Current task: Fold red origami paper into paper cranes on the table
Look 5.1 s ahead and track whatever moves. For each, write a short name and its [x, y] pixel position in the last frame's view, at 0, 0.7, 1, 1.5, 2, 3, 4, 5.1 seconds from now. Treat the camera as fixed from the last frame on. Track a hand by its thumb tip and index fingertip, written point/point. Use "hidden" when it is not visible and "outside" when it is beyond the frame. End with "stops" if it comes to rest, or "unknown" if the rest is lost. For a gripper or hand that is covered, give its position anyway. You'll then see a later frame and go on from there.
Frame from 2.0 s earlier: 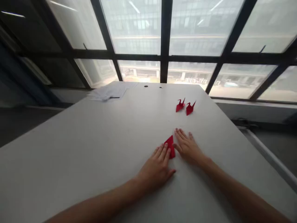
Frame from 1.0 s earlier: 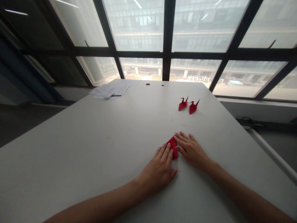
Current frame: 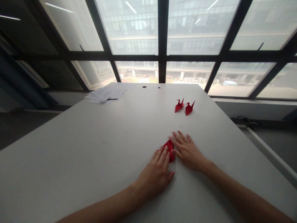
red origami paper: [169, 151] [170, 150] [170, 150] [170, 151] [170, 151] [167, 153] [167, 150] [165, 144]
left hand: [173, 174]/[173, 154] [173, 173]/[173, 154] [173, 173]/[174, 153] [174, 173]/[174, 153] [172, 173]/[173, 152] [161, 149]/[164, 143] [162, 151]/[165, 148] [165, 155]/[167, 152]
right hand: [172, 150]/[169, 137] [174, 148]/[171, 142] [174, 148]/[170, 141] [174, 148]/[169, 137] [172, 155]/[168, 138] [173, 155]/[171, 148] [174, 150]/[172, 152] [175, 149]/[169, 147]

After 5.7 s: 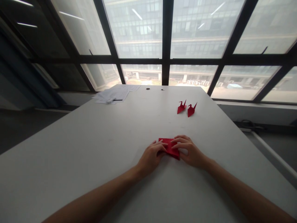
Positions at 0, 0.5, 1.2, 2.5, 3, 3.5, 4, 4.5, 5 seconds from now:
red origami paper: [170, 147] [170, 150] [170, 152] [170, 147] [173, 143] stops
left hand: [165, 153]/[168, 154] [169, 156]/[167, 143] [163, 145]/[164, 149] [161, 145]/[162, 138] [172, 159]/[174, 156] [169, 154]/[171, 158] [168, 156]/[174, 150] [176, 161]/[176, 149] [174, 160]/[172, 152]
right hand: [180, 152]/[172, 151] [178, 149]/[173, 149] [182, 145]/[175, 145] [178, 145]/[174, 134] [179, 144]/[180, 128] [183, 138]/[180, 143] [185, 138]/[183, 144] [182, 140]/[182, 146] [182, 139]/[181, 145]

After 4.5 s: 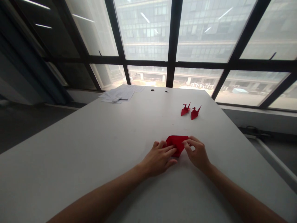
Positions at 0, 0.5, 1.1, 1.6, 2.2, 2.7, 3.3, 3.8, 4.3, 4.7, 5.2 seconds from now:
red origami paper: [176, 146] [176, 145] [176, 145] [176, 146] [174, 147] [176, 147] [175, 148] [173, 148] [173, 150] [171, 161] [178, 162]
left hand: [178, 162]/[178, 151] [177, 161]/[174, 153] [178, 164]/[174, 154] [175, 156]/[173, 154] [169, 149]/[171, 148] [168, 151]/[175, 143] [170, 153]/[173, 151] [168, 155]/[174, 149] [166, 154]/[172, 153] [167, 150]/[173, 148] [174, 167]/[176, 148]
right hand: [185, 142]/[184, 147] [185, 141]/[183, 146] [181, 144]/[176, 143] [189, 137]/[186, 139] [181, 146]/[182, 149] [183, 145]/[177, 136] [183, 149]/[182, 140] [170, 161]/[175, 144] [182, 145]/[180, 137] [179, 148]/[180, 143] [178, 152]/[175, 142]

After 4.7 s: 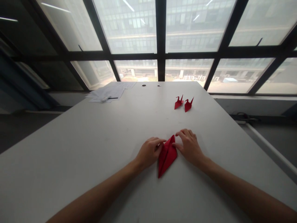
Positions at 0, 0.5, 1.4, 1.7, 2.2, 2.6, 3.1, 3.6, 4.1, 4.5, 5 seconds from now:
red origami paper: [167, 155] [174, 156] stops
left hand: [163, 145]/[168, 143] [170, 161]/[171, 142] [171, 161]/[173, 143] [171, 162]/[173, 142] [172, 162]/[175, 144] stops
right hand: [175, 142]/[175, 137] [174, 146]/[170, 136] [174, 146]/[169, 137] [174, 147]/[169, 136] [176, 142]/[171, 133] [176, 141]/[170, 136] stops

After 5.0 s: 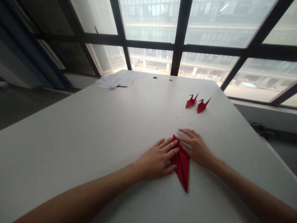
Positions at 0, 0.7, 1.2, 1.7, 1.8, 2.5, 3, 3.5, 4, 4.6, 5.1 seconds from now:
left hand: [178, 168]/[183, 149] [176, 167]/[178, 145] [175, 166]/[179, 144] [174, 159]/[176, 141] stops

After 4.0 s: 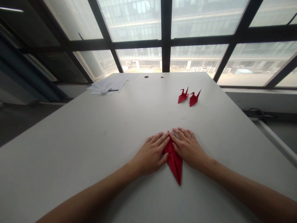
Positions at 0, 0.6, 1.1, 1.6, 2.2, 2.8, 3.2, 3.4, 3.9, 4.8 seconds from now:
left hand: [169, 154]/[172, 137] [168, 154]/[172, 139] [167, 151]/[171, 134] [170, 158]/[172, 139] [170, 151]/[173, 137] [171, 153]/[173, 138] [171, 153]/[173, 137] [170, 153]/[173, 137] [171, 153]/[174, 137] [176, 160]/[176, 145]

